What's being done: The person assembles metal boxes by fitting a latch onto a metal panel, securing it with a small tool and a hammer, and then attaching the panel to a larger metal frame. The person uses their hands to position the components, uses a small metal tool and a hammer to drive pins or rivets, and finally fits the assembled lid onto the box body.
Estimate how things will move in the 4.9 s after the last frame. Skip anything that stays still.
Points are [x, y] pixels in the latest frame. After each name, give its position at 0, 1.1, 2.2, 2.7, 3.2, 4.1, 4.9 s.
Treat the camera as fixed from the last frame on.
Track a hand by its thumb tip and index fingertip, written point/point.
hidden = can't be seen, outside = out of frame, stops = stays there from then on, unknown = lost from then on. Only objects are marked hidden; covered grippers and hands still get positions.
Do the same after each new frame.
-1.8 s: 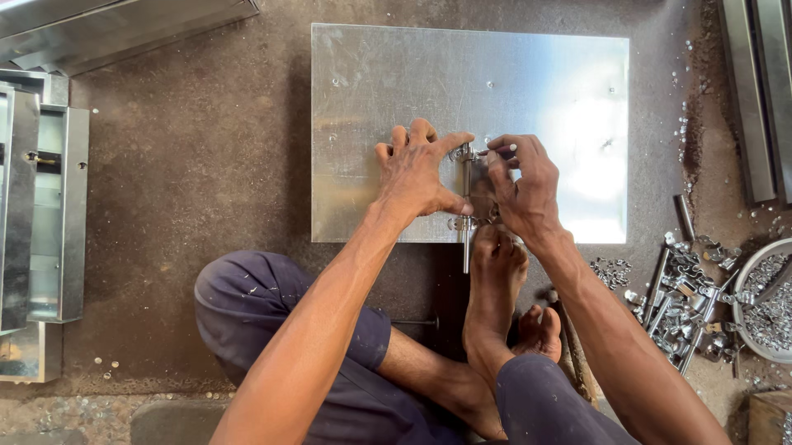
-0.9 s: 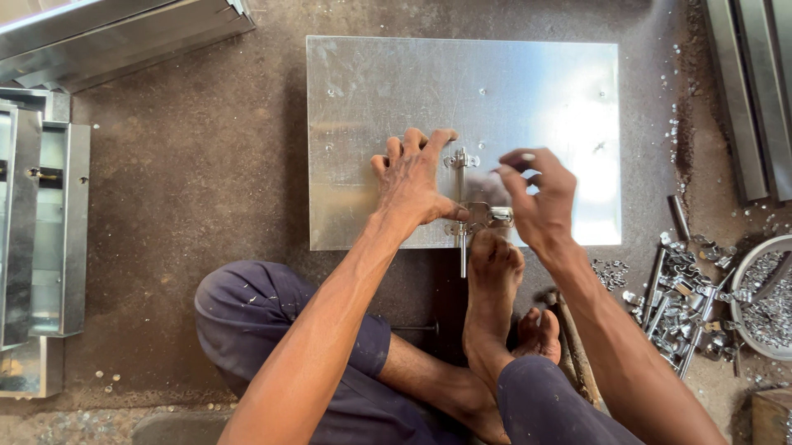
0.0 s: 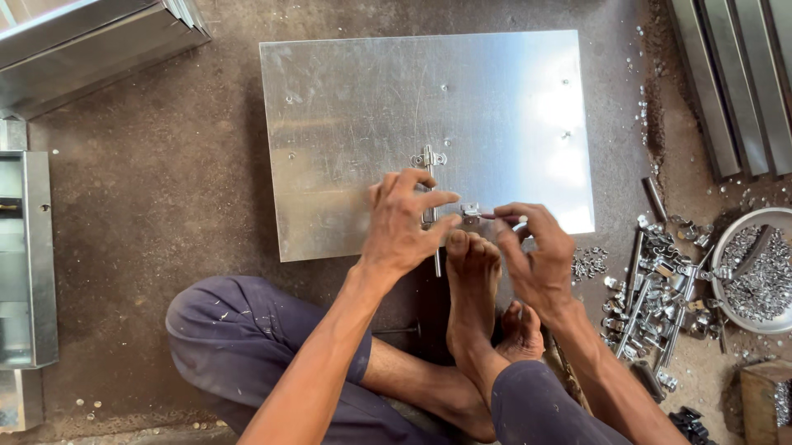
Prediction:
galvanized metal lid panel: [426, 142] [426, 142] [426, 142] [442, 174] [439, 157] [445, 155] [445, 155]
wooden-handled ball-peen hammer: [561, 358] [561, 358] [561, 358] [561, 358] [561, 358] [574, 325] [524, 286]
steel punch with round head: [397, 330] [397, 330] [397, 330] hidden hidden [421, 236] [434, 228]
latch bolt rod with hasp: [433, 213] [433, 211] [387, 314] stops
dark red marker pencil: [501, 218] [484, 213] [529, 254] stops
small shiny latch catch: [470, 211] [467, 211] hidden [545, 278] hidden hidden hidden
left hand: [455, 223]/[453, 202] [459, 224]/[463, 204] [345, 265]/[371, 272] [356, 253]/[375, 259] [364, 272]/[374, 270] [432, 247]/[429, 235] [442, 235]/[443, 224]
right hand: [496, 213]/[497, 203] [487, 221]/[488, 208] [569, 253]/[557, 266] [603, 247]/[592, 253] [581, 248]/[574, 250] [588, 403]/[588, 356] [573, 350]/[569, 306]

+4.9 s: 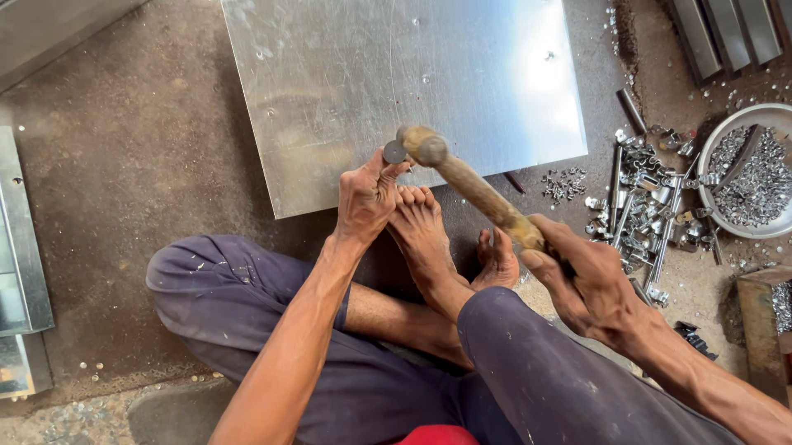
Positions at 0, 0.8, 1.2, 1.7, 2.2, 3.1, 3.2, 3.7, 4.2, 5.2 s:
wooden-handled ball-peen hammer: [485, 200] [518, 198] [508, 200] [565, 177] [582, 160] [572, 186] [529, 189] [594, 114] [555, 145] [494, 125]
steel punch with round head: [395, 155] [428, 144] [411, 140] [453, 116] [457, 118] [463, 132] [461, 135] [255, 117] [241, 154] [403, 90]
left hand: [402, 160]/[402, 148] [432, 159]/[429, 149] [422, 144]/[420, 134] [458, 130]/[456, 115] [460, 129]/[461, 117] [469, 141]/[465, 128] [467, 139]/[466, 124] [298, 121]/[288, 105] [250, 145]/[246, 134] [407, 106]/[405, 93]
right hand: [531, 252]/[529, 212] [551, 263]/[543, 223] [547, 257]/[541, 229] [580, 248]/[583, 215] [592, 242]/[591, 205] [587, 248]/[582, 222] [558, 246]/[555, 227] [575, 174]/[593, 186] [559, 200]/[571, 187] [511, 200]/[516, 177]

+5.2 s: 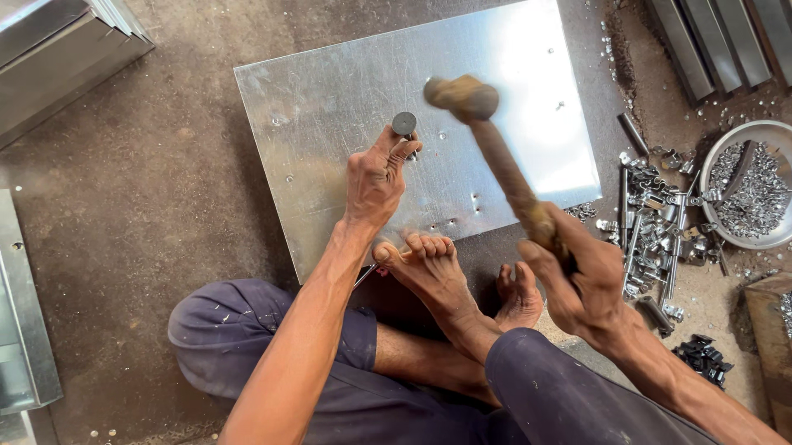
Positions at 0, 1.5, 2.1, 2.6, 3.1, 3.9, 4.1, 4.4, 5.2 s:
wooden-handled ball-peen hammer: [505, 167] [569, 287] [558, 304] stops
steel punch with round head: [405, 129] [359, 285] [404, 333] stops
latch bolt rod with hasp: [364, 276] hidden [395, 269] [395, 268] [357, 270] stops
small shiny saddle clamp: hidden hidden [372, 277] [410, 294] [292, 297] [439, 248] [449, 250] [454, 250] [449, 254]
left hand: [415, 149]/[412, 136] [366, 305]/[363, 299] [386, 283]/[347, 235] [379, 290]/[373, 267] [285, 307]/[281, 272] [439, 262]/[442, 251] [447, 265]/[449, 255] [451, 267]/[453, 252] [445, 275]/[444, 257]
right hand: [530, 243]/[533, 219] [600, 340]/[608, 312] [572, 224]/[572, 205] [571, 218]/[575, 212] [587, 214]/[585, 208] [452, 265]/[450, 248] [465, 262]/[459, 251] [474, 262]/[470, 255] [482, 258]/[472, 245]

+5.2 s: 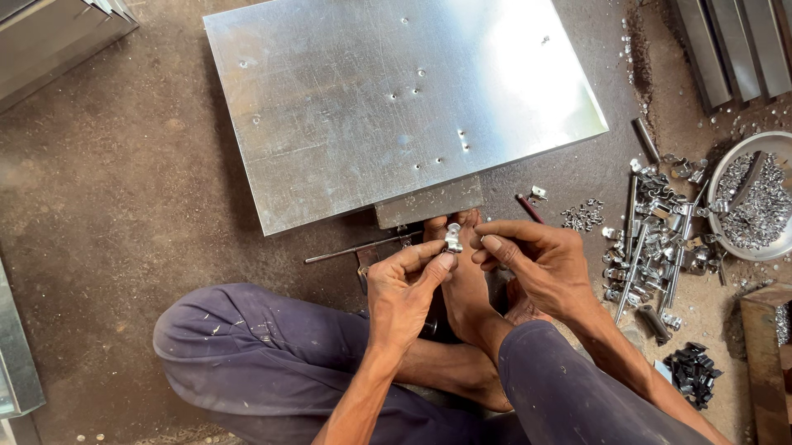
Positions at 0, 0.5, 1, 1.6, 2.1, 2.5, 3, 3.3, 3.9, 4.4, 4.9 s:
galvanized metal lid panel: [403, 90] [403, 90] [403, 90] [390, 57] [379, 119] [357, 91] [356, 52] [336, 69] [347, 82] [337, 80] [349, 81]
wooden-handled ball-peen hammer: [556, 296] [556, 296] [556, 296] [556, 296] [556, 296] [556, 296] [556, 296] [556, 296] [556, 296] [556, 296] [548, 278]
small shiny saddle clamp: [453, 239] [466, 244] [424, 159] [451, 147] hidden hidden hidden hidden hidden hidden hidden
grey steel anvil block: [428, 201] [428, 201] [428, 201] [428, 201] [428, 201] [428, 201] [419, 136] [427, 159] stops
left hand: [448, 259]/[448, 242] [451, 254]/[454, 231] [414, 163]/[409, 159] [275, 224]/[269, 180] [438, 174]/[448, 179] [389, 149]/[395, 149] [371, 88]/[374, 91] [375, 137]/[374, 141] [390, 201]/[391, 195] [386, 195]/[383, 186] [400, 196]/[392, 186]
right hand: [487, 243]/[477, 230] [482, 237]/[477, 220] [442, 156]/[445, 147] [431, 165]/[438, 137] [446, 158]/[437, 167] [442, 190]/[448, 159] [393, 153]/[431, 120] [452, 137]/[449, 116] [483, 165]/[490, 159] [510, 220]/[516, 200] [570, 321]/[572, 305]

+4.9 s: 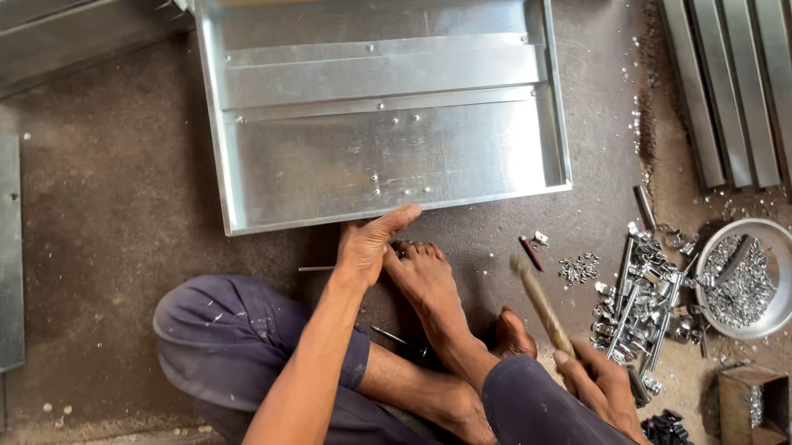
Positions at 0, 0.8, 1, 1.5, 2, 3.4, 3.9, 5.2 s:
galvanized metal lid panel: [384, 108] [376, 105] [378, 102] [372, 103] [420, 66] [454, 77] [460, 94] [501, 71]
wooden-handled ball-peen hammer: [546, 315] [469, 226] [601, 207] [478, 234] [553, 91] [509, 201] [720, 313] [555, 225]
left hand: [415, 217]/[408, 207] [416, 208]/[389, 184] [416, 208]/[383, 177] [408, 211]/[379, 185] [432, 164]/[425, 168] [438, 187]/[421, 170] [438, 186]/[411, 164] [528, 247]/[523, 231]
right hand: [563, 360]/[567, 344] [505, 266]/[508, 295] [532, 276]/[527, 294] [510, 269]/[514, 291] [508, 161]/[540, 150] [517, 257]/[518, 278] [403, 256]/[396, 235] [581, 267]/[584, 256]

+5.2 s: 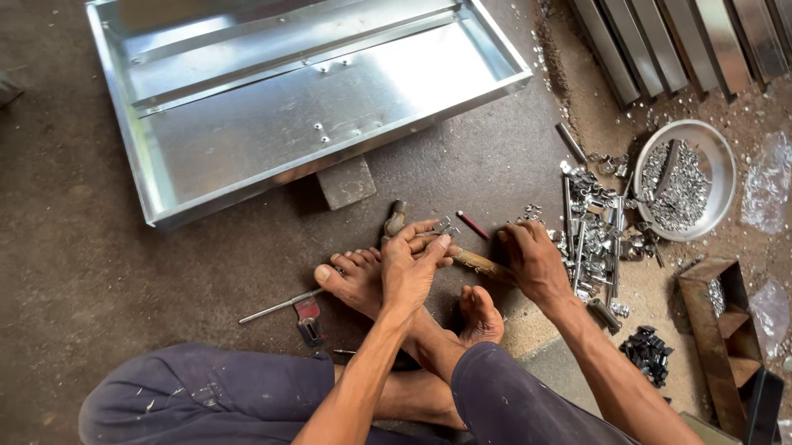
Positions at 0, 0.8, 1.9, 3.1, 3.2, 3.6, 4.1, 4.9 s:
galvanized metal lid panel: [309, 93] [309, 93] [309, 93] outside outside [360, 108] [357, 116] [308, 121]
wooden-handled ball-peen hammer: [458, 253] [458, 253] [458, 253] [458, 253] [458, 253] [458, 253] [458, 253] [426, 251]
small shiny saddle clamp: [444, 229] [449, 227] [435, 240] outside [259, 0] hidden hidden hidden
left hand: [446, 238]/[440, 221] [446, 243]/[448, 233] [386, 204]/[380, 179] outside [245, 5]/outside [315, 148]/[314, 121] [334, 192]/[330, 178] [357, 241]/[335, 220]
right hand: [506, 238]/[507, 226] [463, 240]/[466, 226] [455, 243]/[447, 228] [274, 16]/outside [277, 24]/[281, 7] [387, 100]/[357, 140] [386, 172]/[383, 175] [459, 271]/[472, 246]

